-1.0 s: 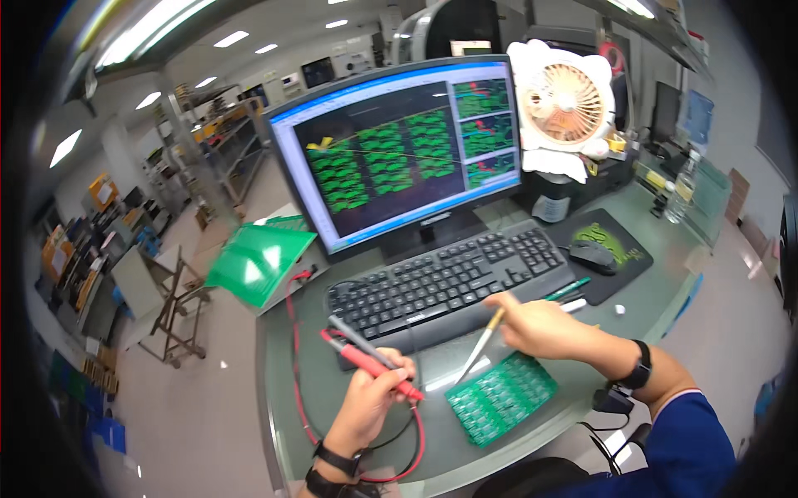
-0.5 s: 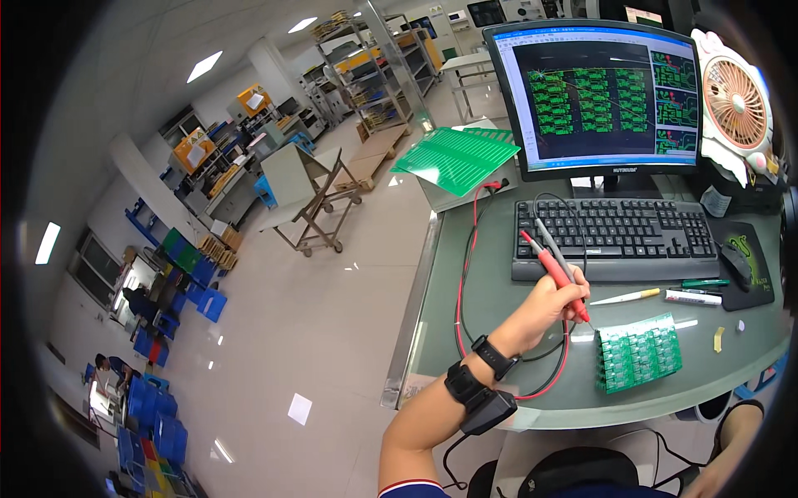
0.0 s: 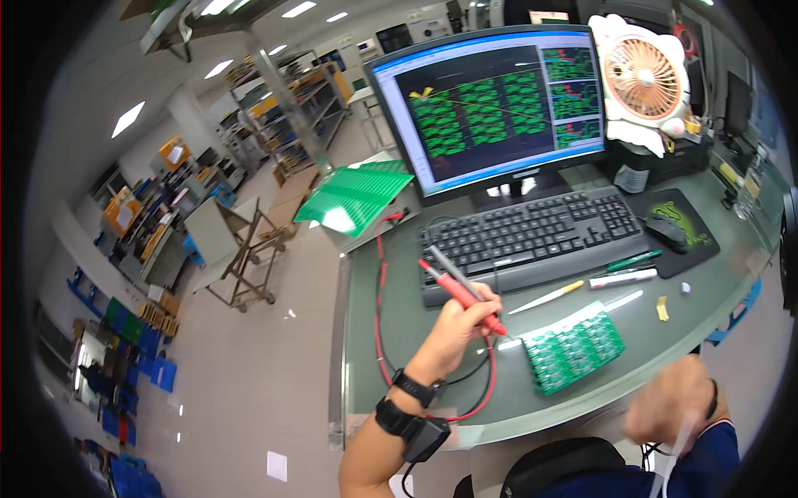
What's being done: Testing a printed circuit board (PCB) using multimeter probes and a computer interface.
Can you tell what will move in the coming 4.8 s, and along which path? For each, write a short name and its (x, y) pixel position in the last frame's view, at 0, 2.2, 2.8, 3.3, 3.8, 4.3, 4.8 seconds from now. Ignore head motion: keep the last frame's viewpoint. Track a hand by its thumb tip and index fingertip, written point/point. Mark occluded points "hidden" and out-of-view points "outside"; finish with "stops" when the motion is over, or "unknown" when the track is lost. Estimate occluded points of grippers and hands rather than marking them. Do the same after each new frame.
red multimeter probe: (468, 300) (487, 298) (492, 321) (508, 331) stops
grey multimeter probe: (459, 276) (491, 275) (496, 297) (493, 305) stops
face mask with white ear loops: (663, 479) hidden (526, 491) (537, 467) (537, 476) (512, 477) (507, 477)
left hand: (502, 302)/(498, 296) (496, 300)/(494, 305) (490, 310)/(474, 308) (531, 461)/(544, 449) (506, 480)/(488, 464) (530, 439)/(529, 435) (473, 448)/(438, 444)

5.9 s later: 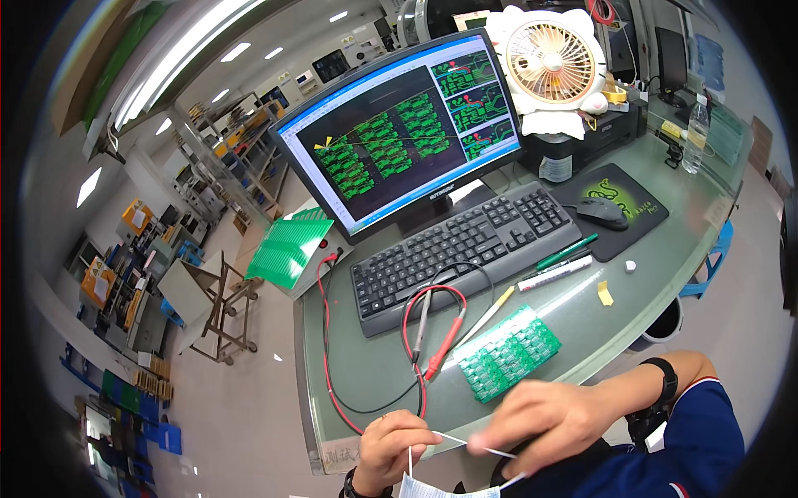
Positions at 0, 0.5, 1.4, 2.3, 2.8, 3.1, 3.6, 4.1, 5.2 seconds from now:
face mask with white ear loops: (446, 492) (494, 490) (499, 487) (507, 486) (508, 485) (510, 479) (460, 480) (515, 490) (480, 473)
left hand: (429, 450)/(435, 442) outside outside outside outside (454, 497)/(432, 492) (427, 473)/(419, 448) outside (456, 478)/(423, 482)
right hand: (522, 467)/(512, 462) (544, 475)/(566, 455) (525, 461)/(550, 448) (529, 469)/(554, 451) (529, 482)/(552, 467) (542, 452)/(563, 437) (550, 450)/(575, 433) (552, 473)/(575, 458) (572, 452)/(582, 441)

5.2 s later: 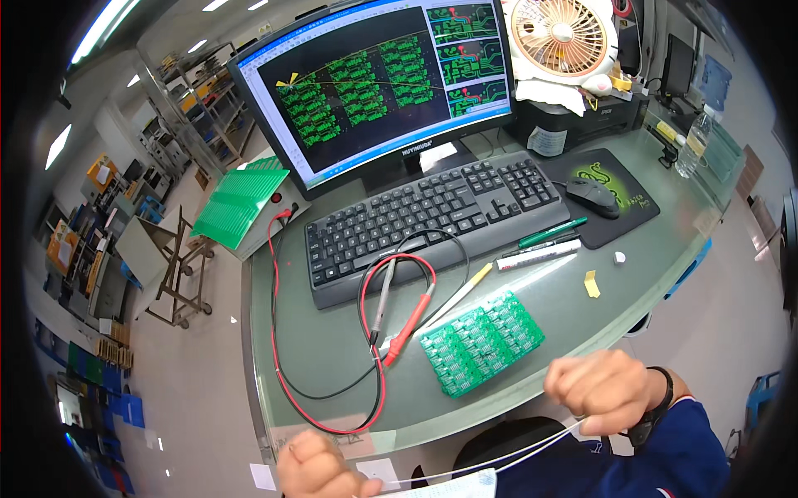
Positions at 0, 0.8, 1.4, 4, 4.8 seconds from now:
face mask with white ear loops: (455, 487) outside outside hidden hidden
left hand: (426, 490)/(388, 495) (437, 460)/(451, 446) outside outside outside
right hand: (560, 467)/(570, 453) (506, 449)/(462, 422) (658, 425)/(671, 431) outside outside

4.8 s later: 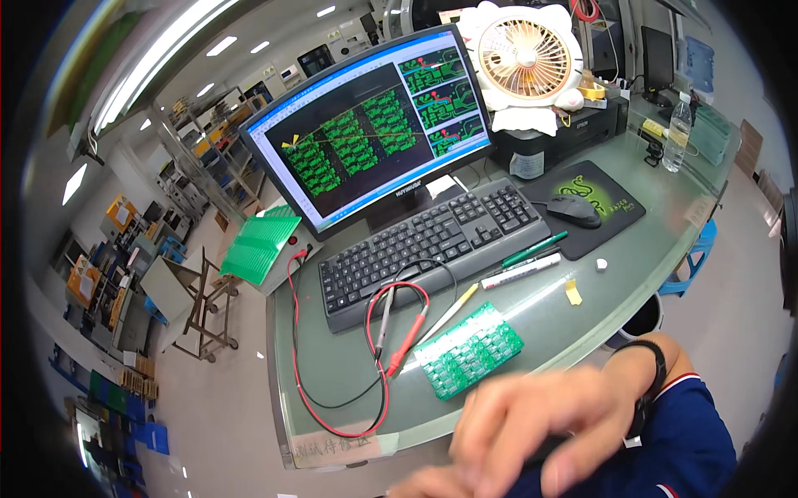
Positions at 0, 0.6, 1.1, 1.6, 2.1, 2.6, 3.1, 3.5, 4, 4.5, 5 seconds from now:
red multimeter probe: (407, 346) (414, 335) (348, 318) (402, 316) (356, 329) (367, 338) (374, 343) (377, 344) (382, 350) (383, 344) (375, 343)
grey multimeter probe: (384, 324) (392, 318) (360, 307) (410, 307) (445, 288) (447, 295) (451, 305) (451, 307) (458, 314) (457, 313) (454, 308)
white craft knife with yellow end: (450, 312) (447, 323) (514, 248) (469, 304) (496, 294) (489, 322) (489, 333) stops
left hand: outside/(468, 486) (408, 353)/(392, 314) (353, 324)/(363, 321) (419, 318)/(432, 334) (379, 324)/(389, 326) (397, 340)/(406, 329) (404, 346)/(411, 332) (405, 346)/(412, 334) (412, 353)/(415, 345) (411, 348)/(413, 341) (407, 348)/(406, 341)
right hand: (536, 466)/(484, 464) (477, 304)/(473, 299) (472, 267)/(478, 258) (410, 303)/(415, 310) (442, 300)/(445, 303) (443, 323)/(448, 320) (444, 339)/(451, 329) (443, 339)/(450, 331) (446, 343)/(451, 336) (445, 339)/(451, 333) (443, 335)/(449, 328)

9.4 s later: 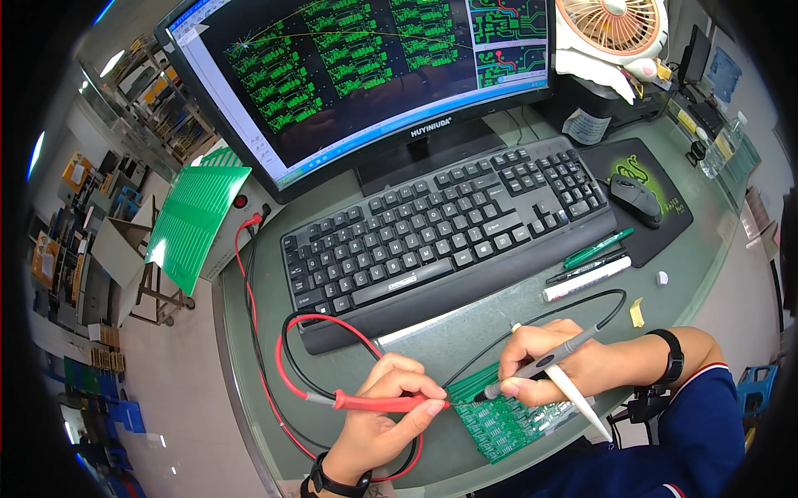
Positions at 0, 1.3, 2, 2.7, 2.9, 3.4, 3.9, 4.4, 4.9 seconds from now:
grey multimeter probe: (539, 365) (539, 365) (539, 368) (525, 268) (555, 191) (557, 216) (532, 357) (536, 340) (537, 343)
white craft knife with yellow end: (572, 392) (573, 393) (573, 395) (583, 295) (577, 241) (597, 267) (578, 372) (580, 363) (573, 374)
left hand: (443, 408)/(437, 395) (441, 402)/(438, 391) (444, 404)/(442, 394) (431, 406)/(425, 398) (433, 400)/(430, 396) (443, 397)/(436, 396) (444, 403)/(439, 395) (439, 402)/(430, 394) (436, 405)/(419, 394)
right hand: (504, 395)/(512, 375) (506, 395)/(514, 377) (505, 397)/(511, 378) (529, 293)/(539, 292) (560, 211)/(574, 203) (553, 239)/(568, 242) (514, 395)/(517, 375) (508, 374)/(527, 354) (504, 382)/(522, 358)

